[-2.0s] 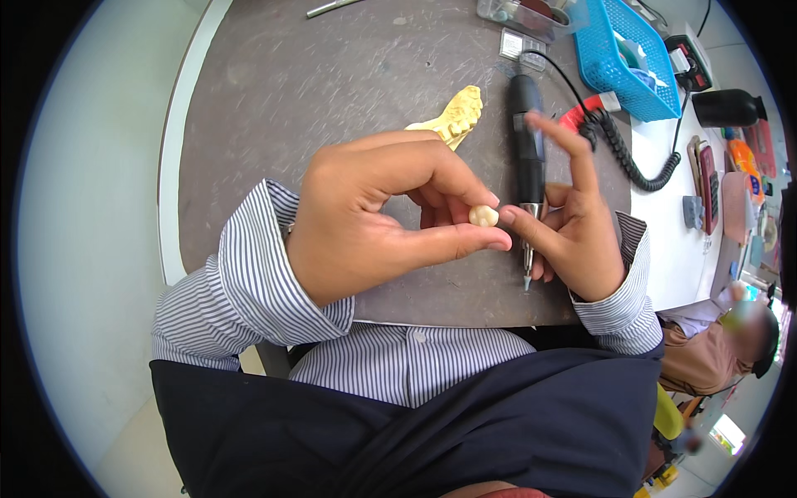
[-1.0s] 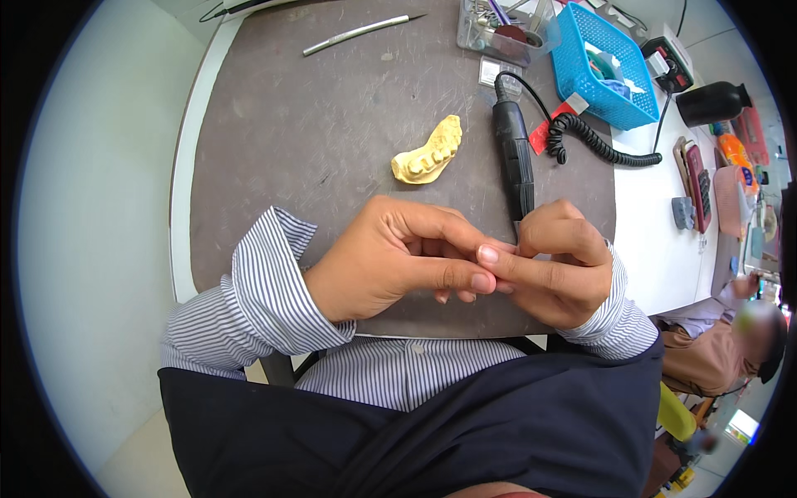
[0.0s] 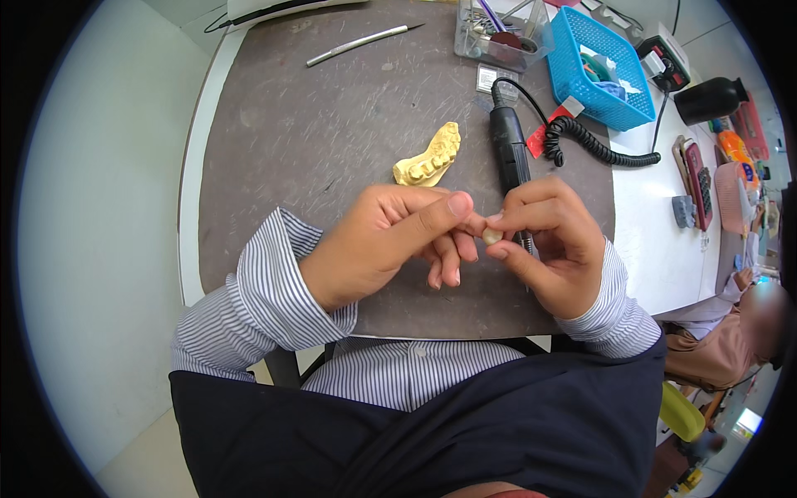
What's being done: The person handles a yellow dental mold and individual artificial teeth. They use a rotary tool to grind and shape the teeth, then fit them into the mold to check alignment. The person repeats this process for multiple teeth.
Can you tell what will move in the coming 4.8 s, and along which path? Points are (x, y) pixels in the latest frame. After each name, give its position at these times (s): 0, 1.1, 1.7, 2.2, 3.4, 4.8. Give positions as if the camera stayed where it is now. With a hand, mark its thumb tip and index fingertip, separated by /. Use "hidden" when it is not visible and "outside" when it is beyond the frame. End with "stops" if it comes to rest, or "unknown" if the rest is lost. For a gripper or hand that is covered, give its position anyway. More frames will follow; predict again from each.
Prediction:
yellow dental mold: (431, 159) (413, 187) (419, 193) (423, 192) (443, 223) (450, 194)
white artificial tooth: (492, 235) (516, 158) (473, 175) (443, 186) (457, 242) (473, 177)
left hand: (469, 213)/(485, 235) (405, 199)/(394, 165) (424, 199)/(414, 177) (427, 197)/(409, 180) (447, 252)/(461, 195) (443, 226)/(461, 162)
right hand: (497, 251)/(498, 220) (534, 167)/(515, 144) (453, 194)/(451, 177) (453, 198)/(455, 176) (485, 237)/(478, 191) (481, 218)/(483, 170)

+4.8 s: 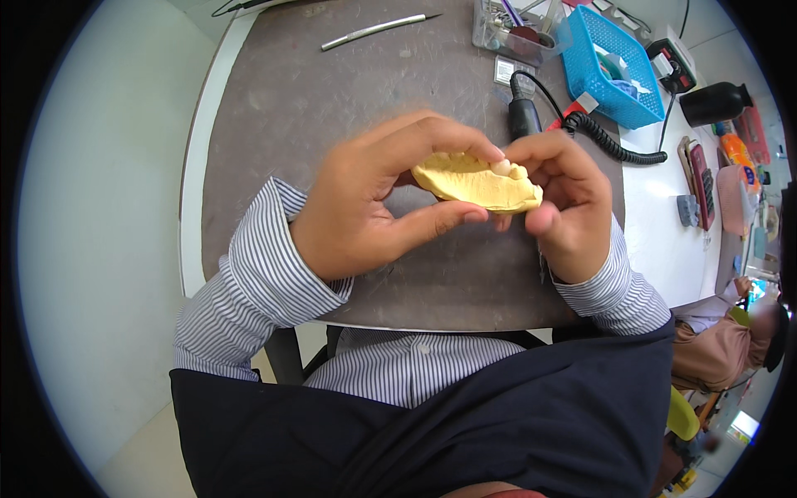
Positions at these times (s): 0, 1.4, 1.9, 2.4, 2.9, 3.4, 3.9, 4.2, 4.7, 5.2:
yellow dental mold: (478, 183) (485, 187) (497, 188) (499, 219) (496, 209) (494, 202) (495, 196) (497, 187) (498, 191) (498, 201)
white artificial tooth: (501, 167) (488, 179) (507, 174) (512, 212) (507, 203) (510, 198) (509, 191) (505, 178) (508, 180) (510, 193)
left hand: (468, 215)/(490, 150) (471, 207)/(473, 110) (468, 226)/(494, 144) (461, 248)/(497, 191) (461, 236)/(502, 177) (471, 243)/(499, 154) (469, 232)/(491, 162) (471, 215)/(486, 153) (473, 228)/(489, 154) (475, 239)/(494, 169)
right hand: (509, 208)/(510, 159) (493, 221)/(498, 169) (508, 214)/(534, 155) (511, 241)/(545, 183) (515, 223)/(531, 173) (511, 215)/(519, 179) (511, 220)/(522, 175) (507, 216)/(516, 163) (506, 219)/(521, 163) (505, 225)/(521, 176)

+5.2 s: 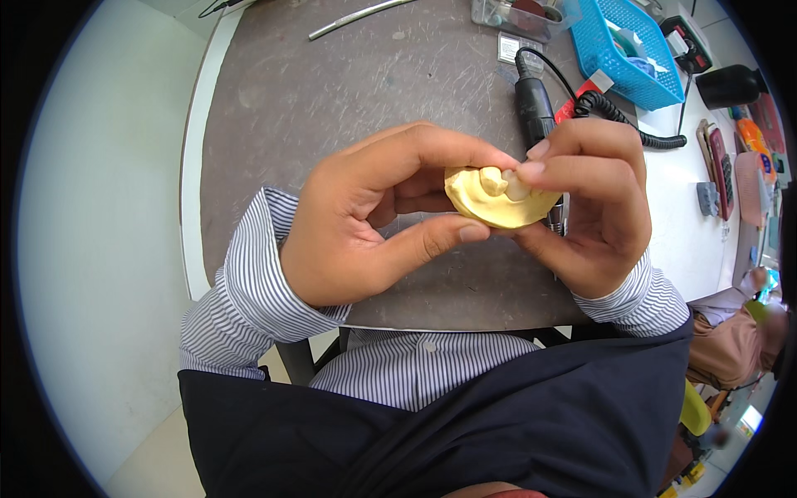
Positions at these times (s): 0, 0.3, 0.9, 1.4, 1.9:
yellow dental mold: (503, 198) (504, 198) (507, 203) (506, 208) (523, 256)
white artificial tooth: (517, 188) (518, 188) (520, 194) (523, 227) (502, 281)
left hand: (476, 243)/(496, 161) (478, 245)/(498, 164) (476, 246)/(495, 165) (482, 265)/(510, 157) (470, 297)/(513, 214)
right hand: (513, 223)/(529, 170) (517, 223)/(532, 171) (512, 220)/(542, 164) (521, 225)/(538, 242) (493, 294)/(540, 328)

